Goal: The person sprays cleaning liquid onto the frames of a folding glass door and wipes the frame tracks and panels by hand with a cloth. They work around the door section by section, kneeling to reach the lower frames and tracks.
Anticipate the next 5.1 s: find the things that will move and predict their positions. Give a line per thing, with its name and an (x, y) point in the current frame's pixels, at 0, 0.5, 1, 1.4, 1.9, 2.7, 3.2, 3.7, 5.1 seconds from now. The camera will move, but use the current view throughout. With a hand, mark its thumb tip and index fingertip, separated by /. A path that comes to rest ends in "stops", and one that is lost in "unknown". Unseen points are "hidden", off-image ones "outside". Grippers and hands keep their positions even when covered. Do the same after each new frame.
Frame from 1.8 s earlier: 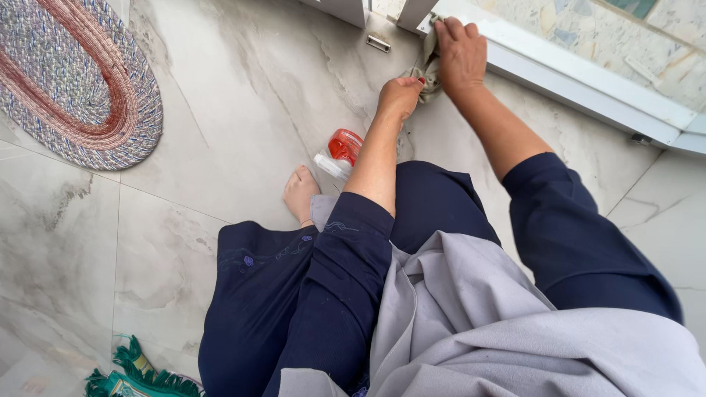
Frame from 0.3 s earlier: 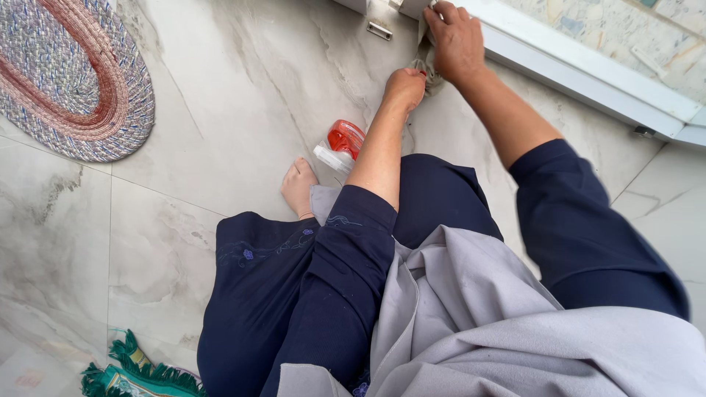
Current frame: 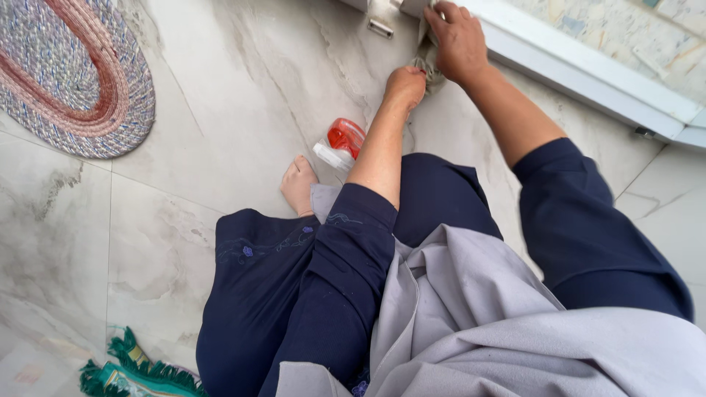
grey-green cleaning cloth: (427, 57) (422, 47) (417, 59) (419, 48) (425, 46) (430, 57) (422, 51) (418, 33) outside
left hand: (426, 67)/(427, 67) (428, 62)/(426, 61) (425, 64)/(423, 63) (425, 61)/(423, 60) (428, 60)/(427, 60) (424, 74)/(433, 71) (423, 72)/(429, 68) (426, 47)/(421, 40) outside
right hand: (437, 30)/outside (440, 32)/outside (436, 46)/outside (441, 35)/outside (438, 31)/outside (441, 56)/(429, 26) (435, 21)/(426, 2) (432, 3)/outside outside

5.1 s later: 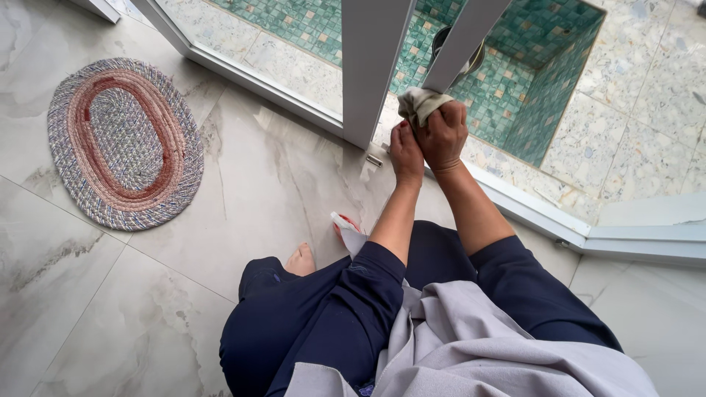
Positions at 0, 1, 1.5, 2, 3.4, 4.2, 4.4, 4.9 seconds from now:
grey-green cleaning cloth: (420, 104) outside outside hidden (661, 0) hidden (559, 23) (572, 100)
left hand: (405, 118)/(412, 113) (473, 84)/(479, 53) (421, 92)/(399, 64) (159, 166)/(135, 139) (563, 30)/outside outside (406, 35)/outside (531, 12)/(513, 25)
right hand: (414, 105)/(424, 103) outside outside unknown

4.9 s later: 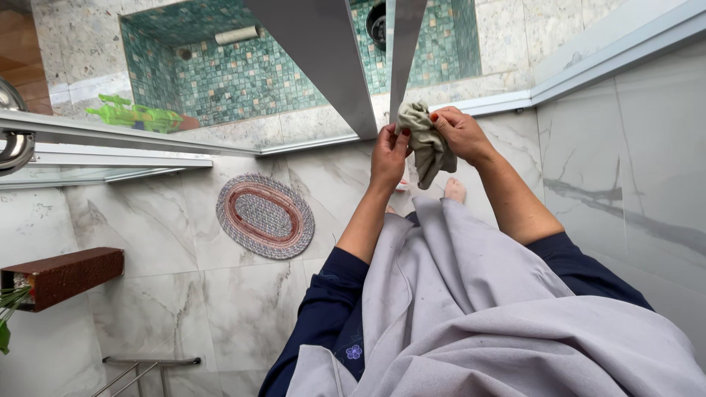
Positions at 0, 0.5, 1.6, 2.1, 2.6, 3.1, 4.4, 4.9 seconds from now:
grey-green cleaning cloth: (427, 141) (417, 127) hidden (418, 91) (436, 84) (411, 115) (395, 137) (392, 136)
left hand: (404, 131)/(403, 123) (389, 124)/(400, 123) (366, 190)/(368, 187) (360, 212)/(360, 210) (416, 224)/(413, 217) (432, 225)/(434, 215) (420, 233)/(407, 215) (427, 232)/(413, 211)
right hand: (432, 119)/(425, 119) (454, 121)/(449, 121) unknown

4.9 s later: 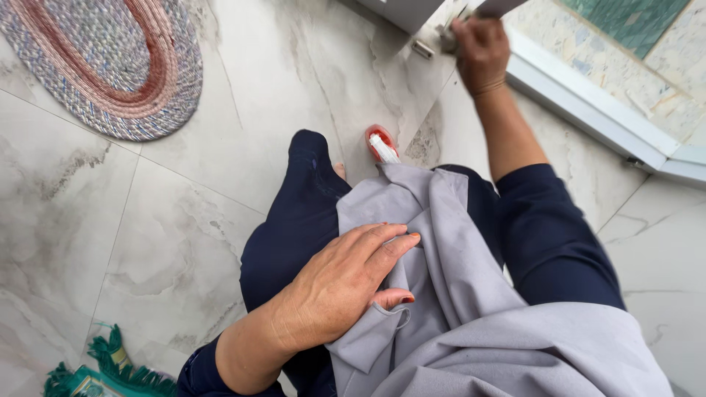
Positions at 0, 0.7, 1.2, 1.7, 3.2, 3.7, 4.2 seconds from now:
grey-green cleaning cloth: (451, 36) (445, 40) (455, 56) (463, 71) (450, 82) (441, 74) (432, 64)
left hand: (410, 304)/(414, 237) (413, 316)/(419, 244) (419, 324)/(421, 248) (402, 326)/(396, 248) stops
right hand: (465, 25)/(458, 15) (460, 34)/(451, 22) (512, 20)/(500, 7) (468, 73)/(468, 61) (448, 81)/(461, 68) unknown

